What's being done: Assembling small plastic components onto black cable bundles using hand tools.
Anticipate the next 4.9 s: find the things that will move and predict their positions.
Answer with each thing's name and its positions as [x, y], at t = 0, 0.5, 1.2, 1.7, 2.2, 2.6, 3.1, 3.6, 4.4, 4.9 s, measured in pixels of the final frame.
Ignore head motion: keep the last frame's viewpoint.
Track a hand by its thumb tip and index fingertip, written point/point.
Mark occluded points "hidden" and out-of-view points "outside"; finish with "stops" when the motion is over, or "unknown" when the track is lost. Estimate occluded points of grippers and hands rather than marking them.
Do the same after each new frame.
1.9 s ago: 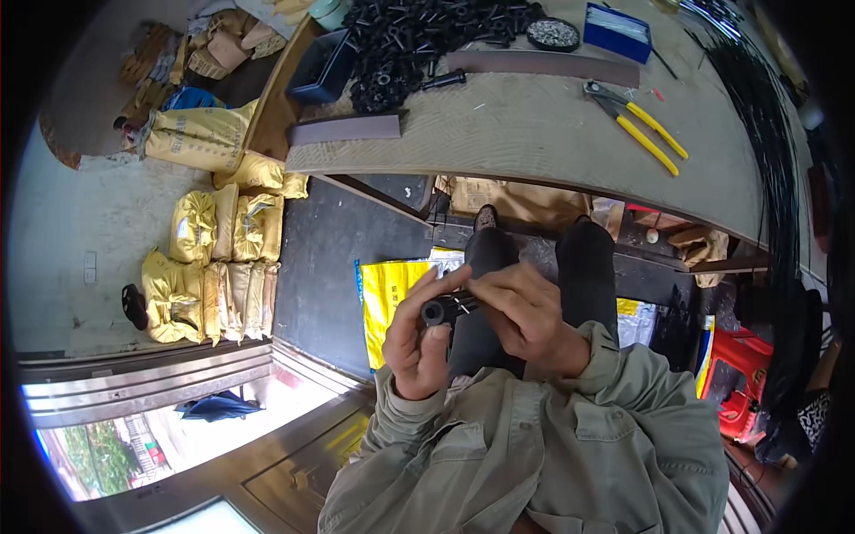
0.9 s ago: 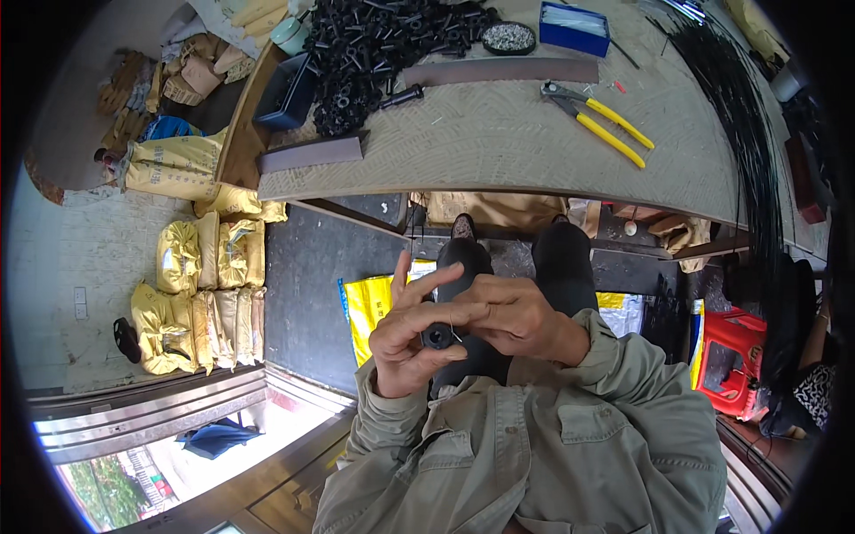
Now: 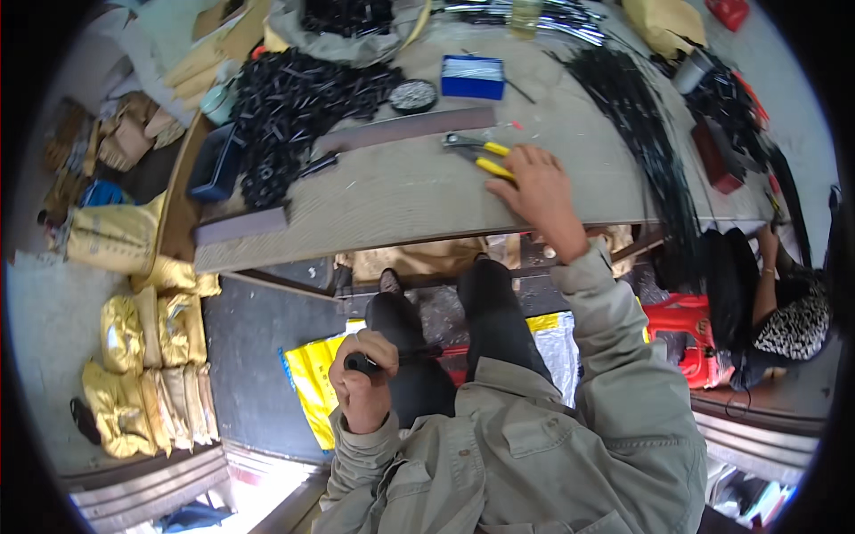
yellow-handled end-cutting pliers: [492, 155] [445, 291] [433, 352] [430, 343] [435, 289] [438, 312] [438, 342] [452, 369] [445, 339] [457, 353]
black rib bundle with plastic hub: [362, 363] [365, 360] [374, 375] [346, 361] [377, 344] [377, 342] [375, 360] [394, 386] [393, 373] [385, 365]
left hand: [340, 383]/[387, 361] [334, 382]/[386, 349] [371, 388]/[388, 356] [341, 369]/[357, 345] [355, 361]/[397, 329] [358, 356]/[395, 322] [372, 374]/[382, 317] [435, 419]/[418, 355] [442, 398]/[408, 339] [372, 383]/[401, 331]
right hand: [497, 178]/[514, 161] [480, 303]/[472, 282] [495, 325]/[463, 296] [443, 349]/[438, 328] [446, 254]/[423, 245] [456, 282]/[447, 270] [476, 324]/[465, 314] [511, 387]/[472, 339] [492, 333]/[468, 303] [498, 355]/[480, 339]

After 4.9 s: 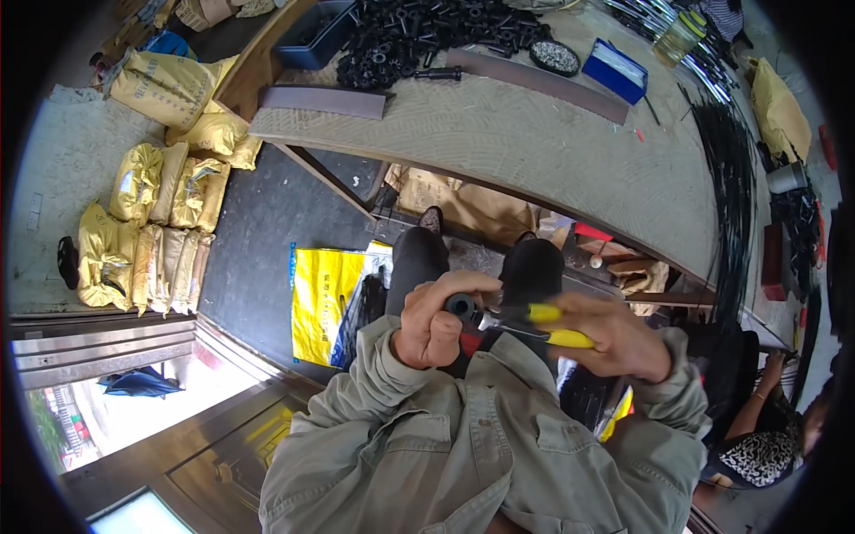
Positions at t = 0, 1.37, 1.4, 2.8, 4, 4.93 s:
yellow-handled end-cutting pliers: [541, 324] [560, 44] [560, 44] [587, 276] [510, 282] [543, 297]
black rib bundle with plastic hub: [461, 307] [446, 246] [444, 248] [504, 302] [457, 303] [424, 290]
left hand: [448, 323]/[485, 276] [434, 243]/[476, 244] [433, 244]/[474, 245] [496, 307]/[518, 276] [426, 304]/[473, 277] [397, 294]/[459, 276]
right hand: [555, 341]/[548, 317] [571, 63]/[570, 58] [571, 63]/[571, 58] [520, 285]/[529, 273] [486, 309]/[494, 296] [545, 300]/[543, 286]

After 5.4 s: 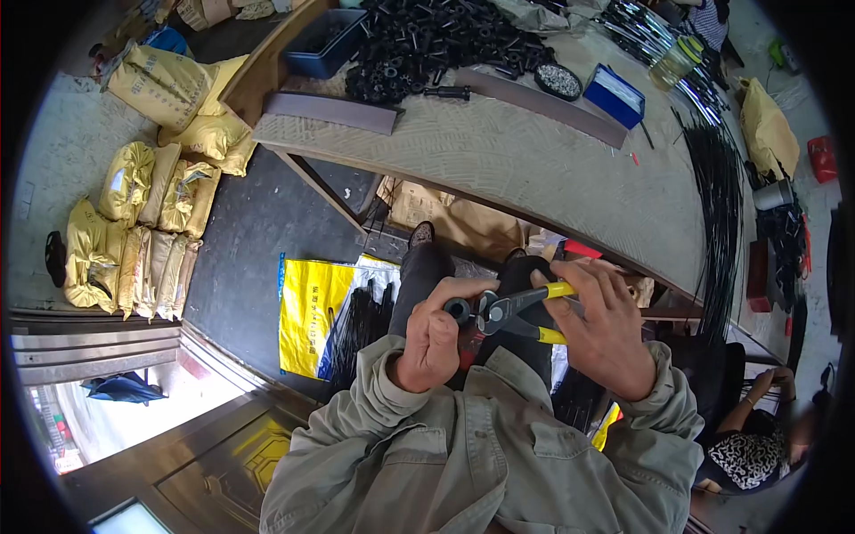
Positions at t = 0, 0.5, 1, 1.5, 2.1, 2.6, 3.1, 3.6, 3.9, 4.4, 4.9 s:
yellow-handled end-cutting pliers: [542, 312] [543, 306] [538, 317] [564, 341] [631, 185] [634, 194] stops
black rib bundle with plastic hub: [457, 311] [456, 309] [464, 312] [479, 332] [201, 381] [349, 320] hidden hidden hidden hidden hidden
left hand: [441, 319]/[484, 285] [446, 318]/[482, 274] [455, 314]/[490, 293] [473, 341]/[501, 320] [161, 473]/[140, 426] [340, 308]/[320, 306] [274, 516]/[299, 528] [503, 439]/[515, 400] [507, 344]/[509, 305] [550, 285]/[571, 274] [561, 276]/[570, 268]
right hand: [559, 317]/[551, 293] [576, 301]/[565, 269] [566, 337]/[549, 316] [581, 364]/[566, 346] [637, 202]/[643, 182] [629, 275]/[629, 258] [472, 354]/[476, 348] [475, 348]/[479, 346] [510, 373]/[508, 368] [744, 239]/[744, 239] [741, 232]/[745, 232]

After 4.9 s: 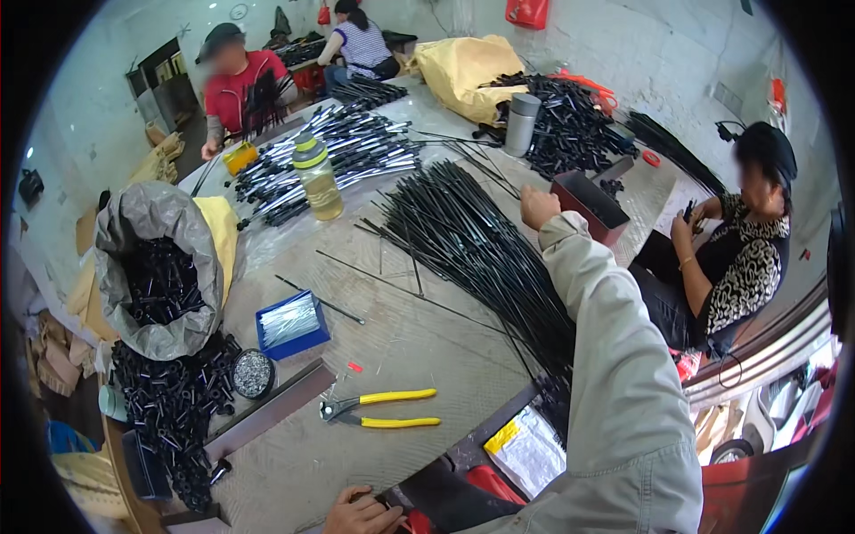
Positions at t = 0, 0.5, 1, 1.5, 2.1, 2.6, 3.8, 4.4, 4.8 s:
bunch of thin black ribs: [524, 200] [532, 203] [502, 225] [496, 254] [504, 234] [497, 213] outside [82, 356] outside
left hand: [401, 518]/[398, 512] [403, 525]/[400, 512] [401, 513]/[397, 509] [403, 511]/[399, 508] [402, 511]/[396, 510] [399, 511]/[394, 508] [259, 405]/[259, 384] [46, 348]/[74, 295] unknown
right hand: [524, 203]/[527, 197] [532, 206]/[534, 198] [500, 230]/[508, 225] [488, 262]/[509, 240] [498, 232]/[506, 244] [496, 219]/[505, 223] outside/[407, 59] unknown

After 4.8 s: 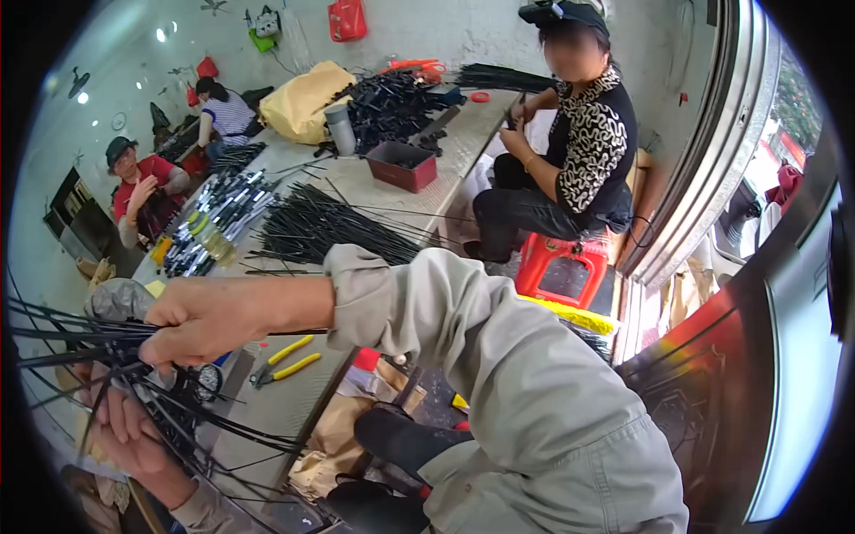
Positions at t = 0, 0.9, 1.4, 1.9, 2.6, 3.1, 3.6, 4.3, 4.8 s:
bunch of thin black ribs: [134, 344] [147, 333] [157, 442] [179, 427] [192, 412] [183, 419] [177, 454] [178, 456] [154, 439]
left hand: [84, 395]/[83, 366] [145, 470]/[146, 465] [133, 425]/[124, 434] [162, 464]/[161, 446] [203, 422]/[206, 408] [163, 431]/[178, 409] [161, 438]/[174, 425] [153, 430]/[149, 410] [121, 413]/[121, 406]
right hand: [151, 357]/[181, 374] [156, 358]/[163, 344] [190, 445]/[172, 425] [200, 454]/[211, 451] [278, 461]/[272, 456] [281, 453]/[276, 456] [282, 467]/[244, 409] [460, 239]/[477, 194] [342, 444]/[325, 435]

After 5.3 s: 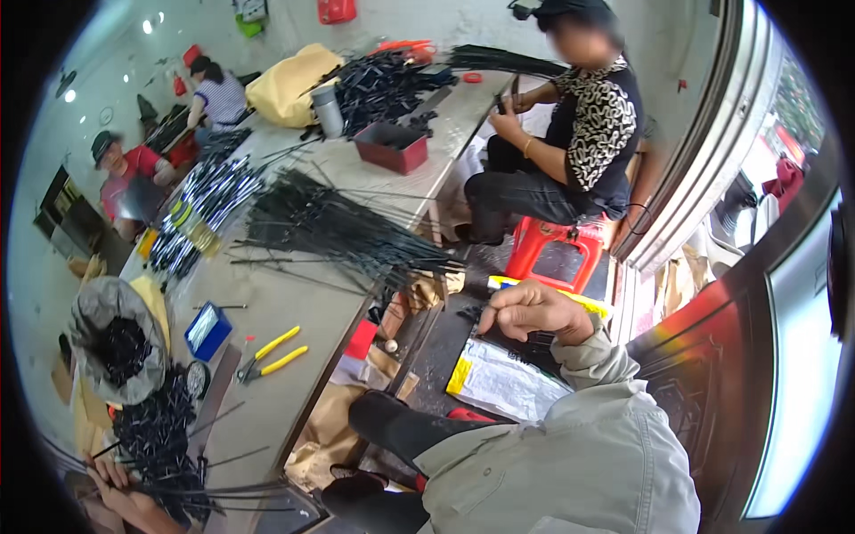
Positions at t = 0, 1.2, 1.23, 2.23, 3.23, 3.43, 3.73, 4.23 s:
bunch of thin black ribs: [134, 487] [167, 506] [164, 502] [153, 438] [200, 451] [204, 456] [198, 445] [232, 496]
single thin black rib: hidden [207, 408] [196, 393] [203, 309] hidden hidden hidden hidden
left hand: [88, 464]/[86, 447] [136, 472]/[136, 452] [133, 481]/[129, 459] [153, 430]/[147, 405] [194, 462]/[198, 424] [199, 465]/[202, 426] [195, 451]/[202, 418] [235, 494]/[211, 471]
right hand: [495, 317]/[477, 331] [314, 445]/[305, 438] [306, 438]/[298, 431] [299, 366]/[296, 371] [264, 461]/[252, 444] [248, 462]/[251, 452] [246, 463]/[245, 464] [283, 513]/[287, 520]

